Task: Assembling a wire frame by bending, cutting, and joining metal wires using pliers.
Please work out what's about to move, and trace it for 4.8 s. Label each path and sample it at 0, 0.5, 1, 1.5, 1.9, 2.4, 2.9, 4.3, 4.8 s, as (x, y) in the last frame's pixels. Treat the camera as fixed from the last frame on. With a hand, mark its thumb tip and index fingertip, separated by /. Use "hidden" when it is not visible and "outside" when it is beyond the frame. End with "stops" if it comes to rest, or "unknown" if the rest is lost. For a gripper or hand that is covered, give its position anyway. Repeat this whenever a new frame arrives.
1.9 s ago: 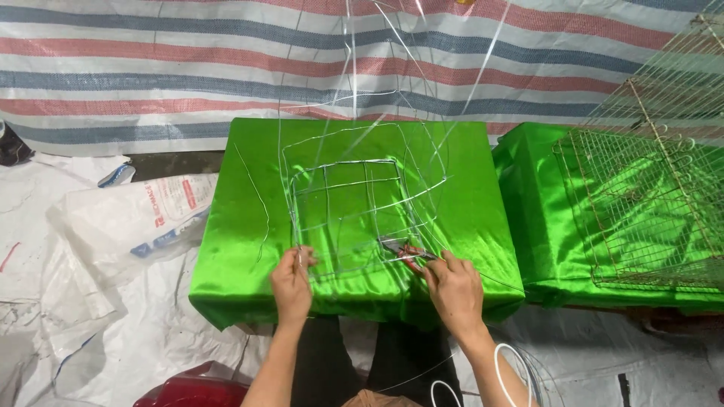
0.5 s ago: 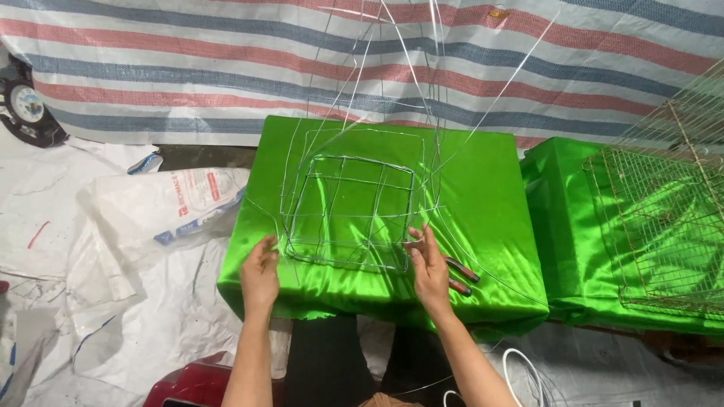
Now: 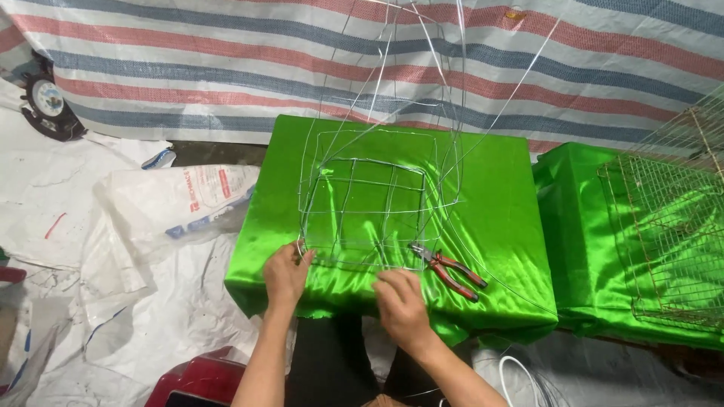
silver wire cage frame: (376, 175) (379, 173) (375, 172) (372, 173) (374, 172) (367, 177) (369, 176) (381, 156) (386, 168)
red-handled pliers: (443, 268) (443, 268) (443, 268) (441, 261) (466, 241) (462, 251) stops
left hand: (314, 253)/(303, 254) (316, 249)/(310, 249) (309, 248)/(306, 250) (299, 241)/(299, 238) (303, 246)/(304, 247) (298, 256)/(301, 259) (295, 269)/(296, 264) (297, 212)/(326, 196) (385, 173)/(382, 145)
right hand: (376, 289)/(375, 284) (346, 257)/(347, 256) (368, 276)/(365, 273) (442, 276)/(446, 256) (465, 254)/(472, 249) (444, 285)/(451, 253) (426, 286)/(427, 278) (348, 294)/(364, 264) (343, 292)/(360, 265)

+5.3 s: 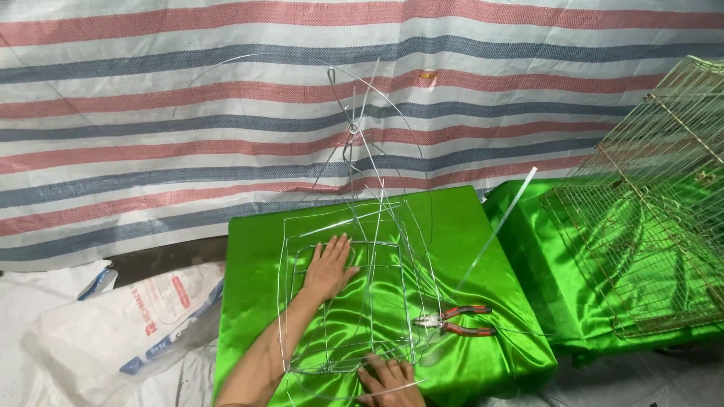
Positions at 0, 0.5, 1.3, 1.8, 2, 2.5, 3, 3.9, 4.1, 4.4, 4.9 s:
silver wire cage frame: (355, 260) (340, 262) (343, 281) (346, 287) (346, 283) (343, 280) (344, 281) (344, 283) (345, 280) (344, 281) (342, 292)
left hand: (360, 268)/(350, 241) (293, 345)/(306, 326) outside (284, 364)/(274, 359) (277, 366)/(273, 360) (277, 362)/(273, 356) (278, 392)/(271, 376) (319, 343)/(318, 330) outside/(309, 388) (287, 300)/(302, 269) (294, 297)/(284, 286)
right hand: (356, 401)/(360, 367) (365, 395)/(359, 374) (358, 397)/(351, 389) (333, 363)/(333, 355) (329, 357)/(331, 353) (321, 355)/(325, 347) (329, 346)/(336, 349) (336, 345)/(347, 353) (330, 352)/(340, 357) (327, 356)/(336, 354) (326, 348)/(342, 357)

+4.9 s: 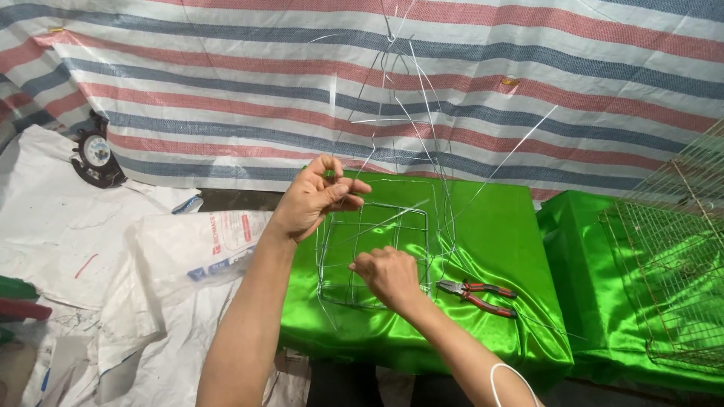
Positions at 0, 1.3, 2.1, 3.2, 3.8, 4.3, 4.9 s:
left hand: (347, 185)/(342, 175) (381, 286)/(389, 272) (400, 258)/(398, 238) (391, 232)/(400, 222) (399, 260)/(396, 222) (373, 311)/(382, 289) (390, 297)/(389, 299)
right hand: (357, 261)/(368, 274) (427, 287)/(428, 273) (412, 259)/(405, 251) (411, 296)/(409, 289) (385, 294)/(385, 290) (396, 301)/(398, 297) (400, 296)/(399, 295)

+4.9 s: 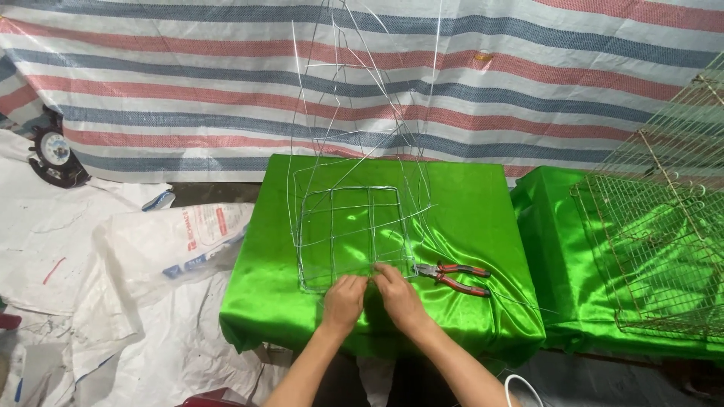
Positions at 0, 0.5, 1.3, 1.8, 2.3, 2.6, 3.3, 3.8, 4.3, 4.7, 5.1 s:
silver wire cage frame: (356, 194) (361, 195) (365, 193) (363, 195) (359, 188) (358, 182) (361, 174) (360, 176) (364, 178) stops
left hand: (365, 284)/(365, 286) (366, 287)/(362, 295) (372, 297)/(375, 281) (365, 286)/(378, 281) (379, 270)/(381, 271) (376, 262)/(378, 265) (386, 263)/(385, 249) (376, 268)/(384, 261) (378, 273)/(385, 259) (375, 273)/(382, 260) (379, 278)/(385, 274)
right hand: (373, 283)/(373, 282) (372, 273)/(376, 252) (377, 273)/(373, 250) (399, 277)/(394, 259) (396, 296)/(393, 288) (390, 271)/(383, 269) (389, 257)/(380, 255) (388, 261)/(384, 261) (390, 264)/(384, 261) (393, 271)/(391, 271) (392, 274)/(390, 275)

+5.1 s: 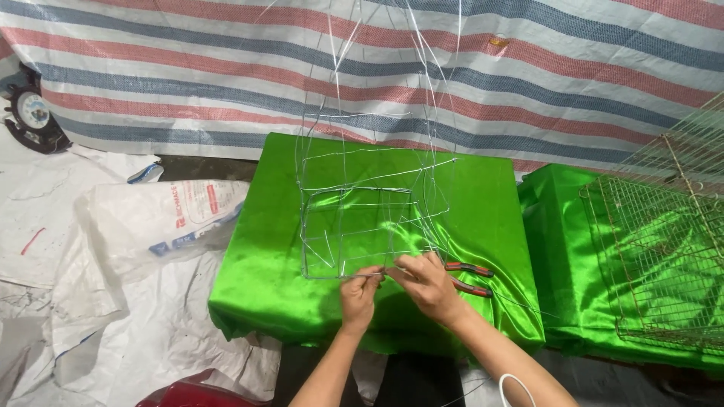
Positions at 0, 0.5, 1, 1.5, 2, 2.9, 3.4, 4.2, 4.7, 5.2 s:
silver wire cage frame: (369, 172) (375, 176) (377, 177) (378, 177) (378, 180) (384, 185) stops
left hand: (380, 275)/(386, 270) (387, 279)/(390, 283) (382, 285)/(389, 275) (387, 290)/(377, 270) (384, 281)/(378, 268) (409, 271)/(407, 255) (396, 264)/(400, 274) (333, 255)/(338, 253) (333, 252)/(336, 241) (335, 249)/(340, 246)
right hand: (396, 274)/(393, 275) (395, 278)/(390, 277) (395, 283)/(391, 274) (400, 285)/(395, 277) (392, 281)/(397, 278) (403, 293)/(403, 280) (417, 245)/(417, 244) (412, 248)/(417, 242) (405, 252)/(412, 245) (367, 240)/(366, 238)

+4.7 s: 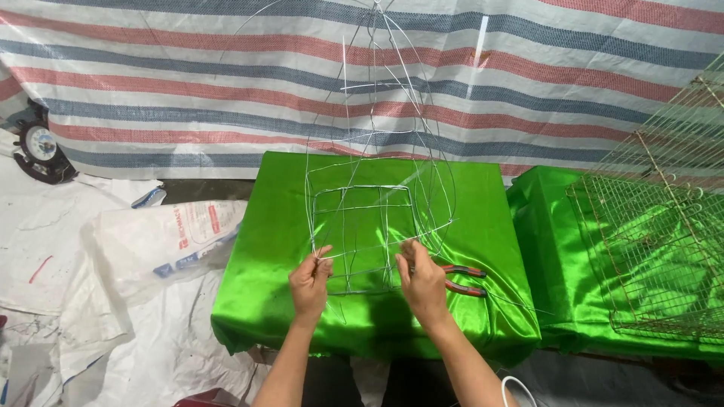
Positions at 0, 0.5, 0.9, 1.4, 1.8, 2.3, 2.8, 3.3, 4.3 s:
left hand: (328, 259)/(330, 249) (330, 257)/(335, 254) (335, 256)/(332, 238) (328, 255)/(332, 253) (323, 254)/(306, 250) (408, 251)/(409, 231) (407, 238)/(407, 237) (385, 238)/(399, 233) (388, 241)/(394, 239)
right hand: (397, 256)/(404, 249) (360, 246)/(357, 243) (357, 249)/(350, 233) (359, 252)/(359, 250) (356, 251)/(354, 242) (443, 226)/(438, 212) (443, 221)/(434, 214) (436, 222)/(431, 217) (457, 279)/(453, 261)

